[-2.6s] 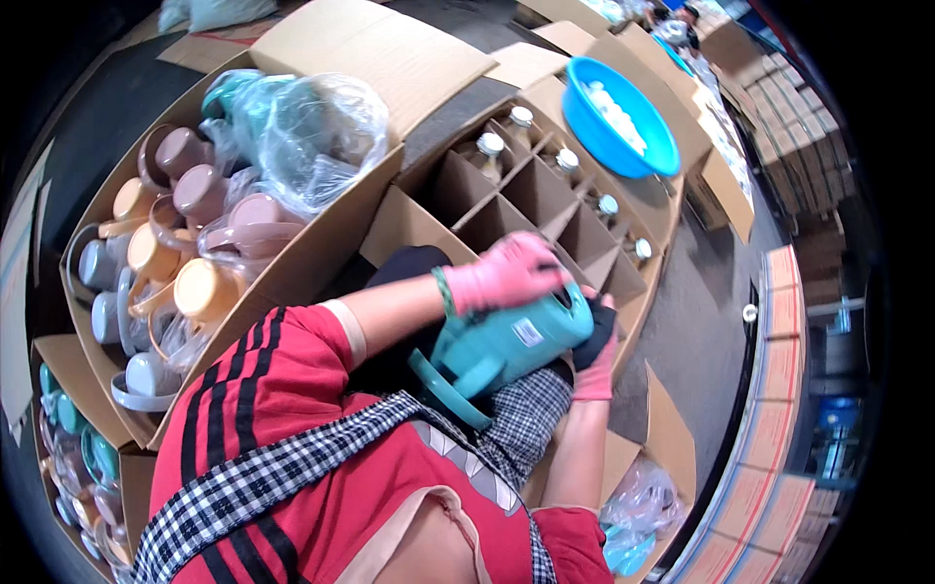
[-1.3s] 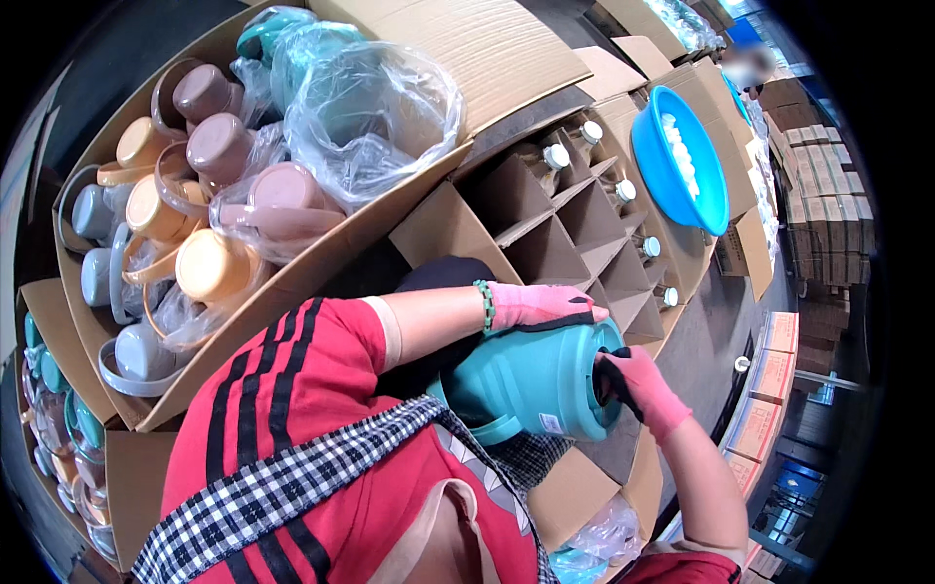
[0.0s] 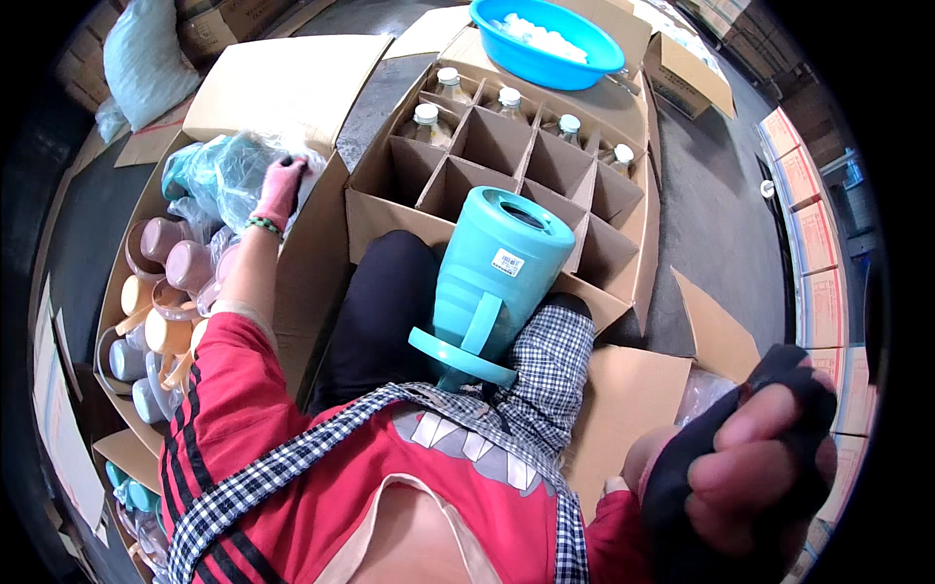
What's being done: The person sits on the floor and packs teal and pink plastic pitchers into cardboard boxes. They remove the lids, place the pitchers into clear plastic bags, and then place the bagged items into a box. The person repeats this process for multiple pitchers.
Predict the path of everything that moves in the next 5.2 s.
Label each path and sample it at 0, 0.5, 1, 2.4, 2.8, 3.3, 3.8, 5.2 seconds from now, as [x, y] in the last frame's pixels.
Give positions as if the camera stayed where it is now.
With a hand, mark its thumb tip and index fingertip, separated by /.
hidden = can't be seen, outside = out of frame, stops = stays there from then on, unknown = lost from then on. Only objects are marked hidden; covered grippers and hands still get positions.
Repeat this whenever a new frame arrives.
teal thermos pitcher: [494, 285] [494, 285] [494, 285] [485, 299] [520, 162] [471, 330] [389, 111] [290, 193]
clear plastic bag: [285, 168] [396, 214] [484, 108] [556, 211] [577, 296] [507, 383] [409, 134] [286, 196]
left hand: [305, 155]/[310, 162] [503, 346]/[510, 316] [472, 62]/[460, 18] [380, 314]/[394, 324] [506, 274]/[487, 195] [491, 371]/[499, 260] [292, 247]/[288, 242] [223, 190]/[231, 190]
right hand: [715, 490]/[714, 455] [505, 245]/[493, 244] [629, 200]/[624, 188] [567, 301]/[571, 281] [681, 283]/[669, 254] [597, 375]/[591, 371] [498, 33]/[500, 53] [340, 292]/[334, 268]

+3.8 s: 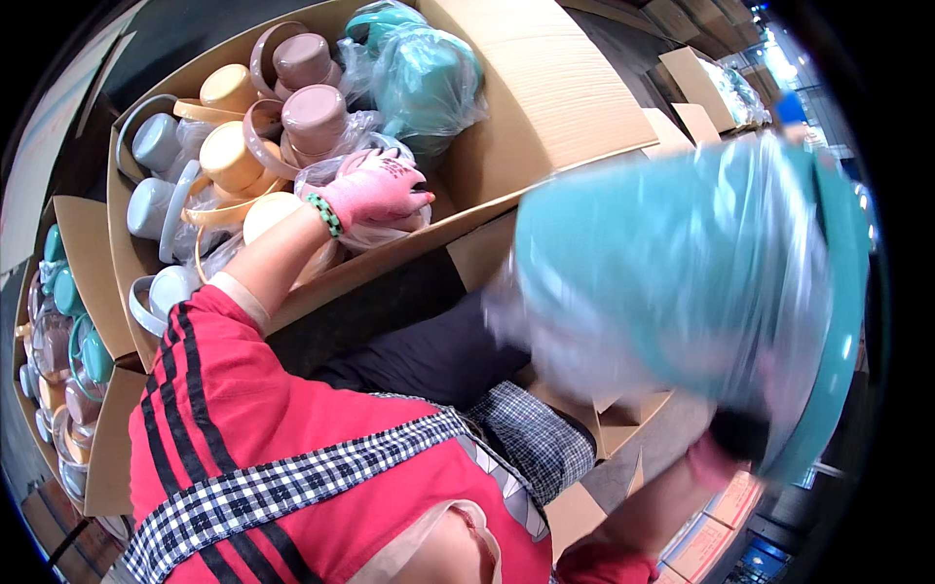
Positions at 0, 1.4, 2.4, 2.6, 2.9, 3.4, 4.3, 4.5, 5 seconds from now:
teal thermos pitcher: [687, 285] [482, 162] stops
clear plastic bag: [665, 292] [479, 162] stops
teal thermos pitcher: [427, 85] [427, 85] [566, 4] [735, 188] [648, 372] [628, 430] [633, 445] [623, 439] [624, 421]
clear plastic bag: [424, 93] [424, 93] [564, 29] [736, 214] [605, 375] [532, 387] [548, 397] [554, 404] [574, 384]
left hand: [423, 201]/[414, 186] [401, 81]/[405, 88] [519, 16]/outside [716, 178]/[717, 126] [605, 424]/[638, 369] [465, 414]/[497, 400] [495, 452]/[528, 424] [499, 452]/[534, 429] [509, 453]/[548, 414]
right hand: [762, 325]/[747, 322] [489, 323]/[490, 290] [570, 381]/[584, 360] [663, 372]/[693, 340] [617, 431]/[621, 412] [742, 472]/[752, 426] [674, 498]/[740, 442] [690, 468]/[709, 454] [566, 448]/[565, 430]

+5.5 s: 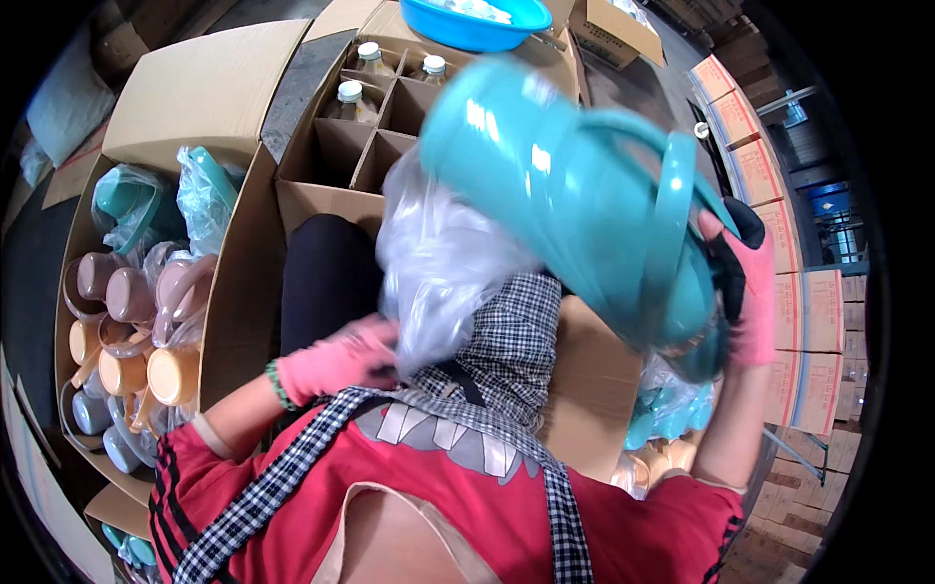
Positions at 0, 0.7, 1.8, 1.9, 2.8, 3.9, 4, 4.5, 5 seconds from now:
teal thermos pitcher: [584, 212] [405, 237] [454, 253] [464, 253] [449, 256] stops
clear plastic bag: [438, 263] [368, 324] stops
round teal screw-on base cap: [475, 109] [447, 166] [491, 173] [495, 170] [504, 57] [292, 87] [298, 85] [311, 90] [279, 152]
silver glass thermos liner: [351, 104] [351, 104] [351, 104] [351, 104] [351, 104] hidden hidden hidden [435, 26]
left hand: [392, 383]/[412, 365] [348, 233]/[347, 213] [472, 160]/[466, 149] [502, 183]/[500, 156] [489, 112]/[469, 62] [298, 105]/[281, 114] [301, 103]/[286, 112] [280, 128]/[284, 122] [314, 114]/[346, 98]
right hand: [705, 214]/[704, 222] [410, 367]/[423, 331] [554, 171]/[529, 162] [571, 167]/[543, 163] [604, 81]/[616, 54] [367, 87]/[377, 75] [347, 98]/[340, 89] [364, 99]/[366, 85] [593, 35]/[573, 47]

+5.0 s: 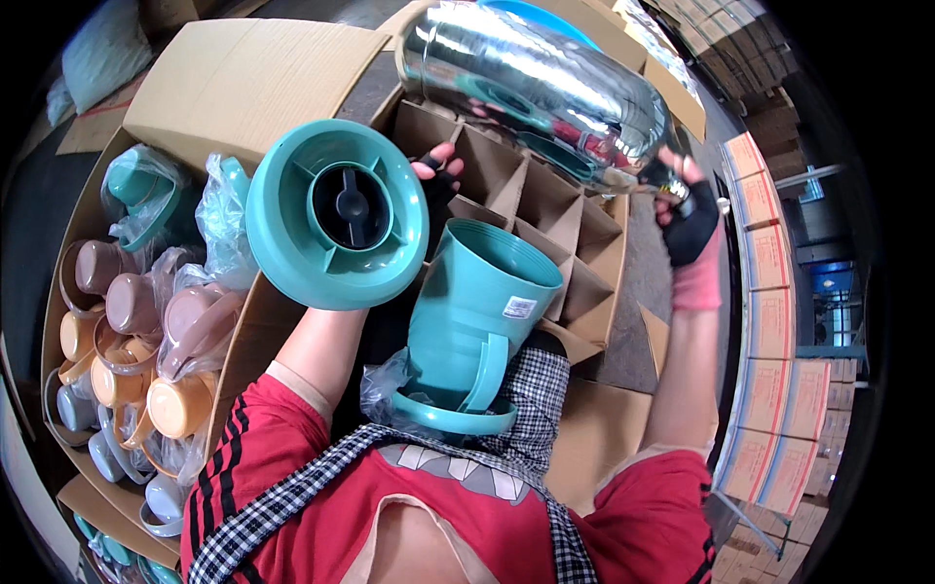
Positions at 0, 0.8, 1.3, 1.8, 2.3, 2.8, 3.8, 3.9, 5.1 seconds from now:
round teal screw-on base cap: [339, 213] [449, 204] [403, 258] [468, 214] [529, 249] [527, 255] [526, 264] [523, 261] [503, 253]
silver glass thermos liner: [533, 96] [580, 228] [530, 288] [541, 297] hidden hidden hidden hidden hidden
left hand: [388, 178]/[427, 166] [493, 203]/[509, 196] [462, 223]/[487, 214] [478, 190]/[490, 165] [514, 252]/[494, 180] [495, 202]/[502, 212] [517, 184]/[522, 218] [510, 177]/[520, 214] [481, 197]/[484, 211]
right hand: [689, 160]/[662, 160] [615, 242]/[604, 215] [538, 319]/[536, 271] [604, 251]/[566, 240] [591, 249]/[558, 235] [592, 267]/[571, 258] [604, 269]/[567, 243] [607, 277]/[572, 248] [588, 267]/[559, 255]

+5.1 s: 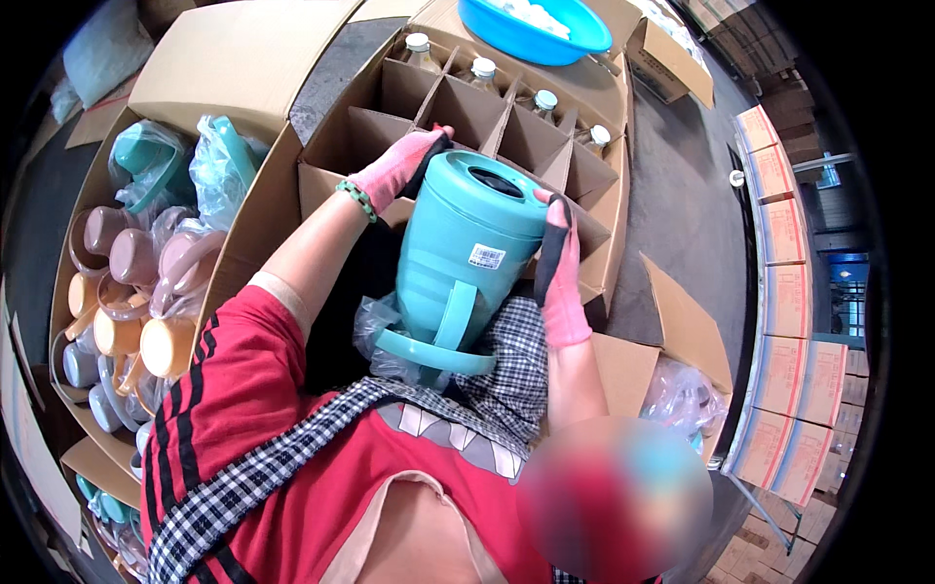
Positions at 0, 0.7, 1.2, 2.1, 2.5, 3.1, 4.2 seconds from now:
teal thermos pitcher: [463, 260] [464, 265] [489, 282] [467, 285] [479, 302] [477, 292] [537, 305]
round teal screw-on base cap: [489, 188] [495, 200] [536, 218] [508, 223] [544, 268] [535, 251] [626, 262]
left hand: [464, 133]/[472, 151] [451, 131]/[465, 146] [506, 182]/[495, 164] [490, 171]/[499, 147] [505, 186]/[523, 219] [498, 181]/[518, 192] [403, 356]/[389, 276]
right hand: [577, 199]/[550, 193] [593, 208]/[559, 198] [609, 197]/[563, 197] [555, 220]/[545, 201] [535, 254]/[551, 246] [535, 245]/[550, 237] [545, 360]/[532, 369]

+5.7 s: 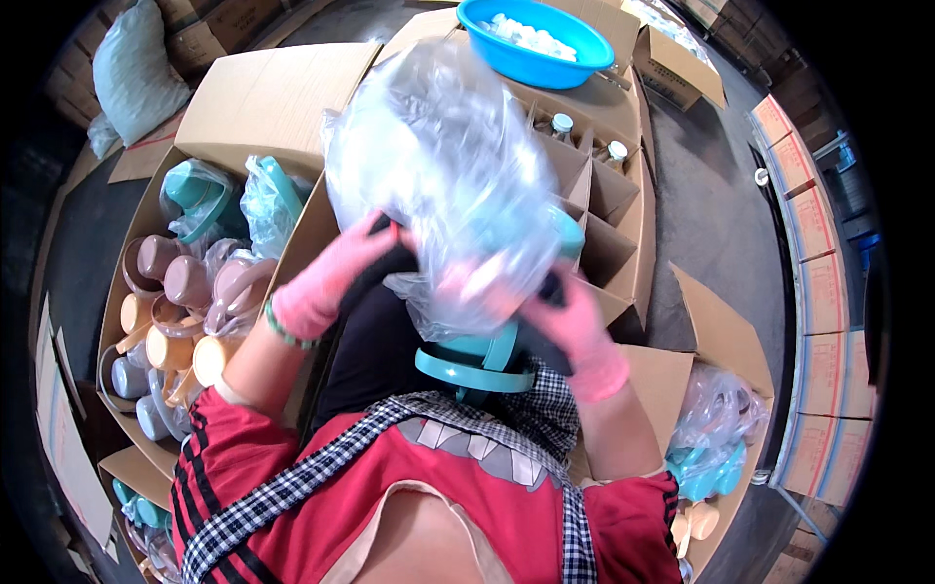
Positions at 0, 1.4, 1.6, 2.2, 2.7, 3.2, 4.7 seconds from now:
teal thermos pitcher: [489, 321] [507, 270] [516, 293] [510, 186] [554, 336] [570, 159] [239, 207]
clear plastic bag: [443, 182] [523, 221] [540, 215] [539, 319] [525, 348] [546, 195] [214, 237]
left hand: [412, 234]/[428, 213] [431, 375]/[442, 365] [409, 345]/[423, 325] [478, 319]/[427, 180] [421, 293]/[397, 211] [285, 227]/[275, 214] [197, 202]/[176, 200]
right hand: [500, 302]/[492, 271] [495, 355]/[494, 346] [533, 346]/[532, 340] [623, 299]/[621, 284] [607, 386]/[610, 372] [619, 249]/[624, 226] [258, 303]/[254, 276]

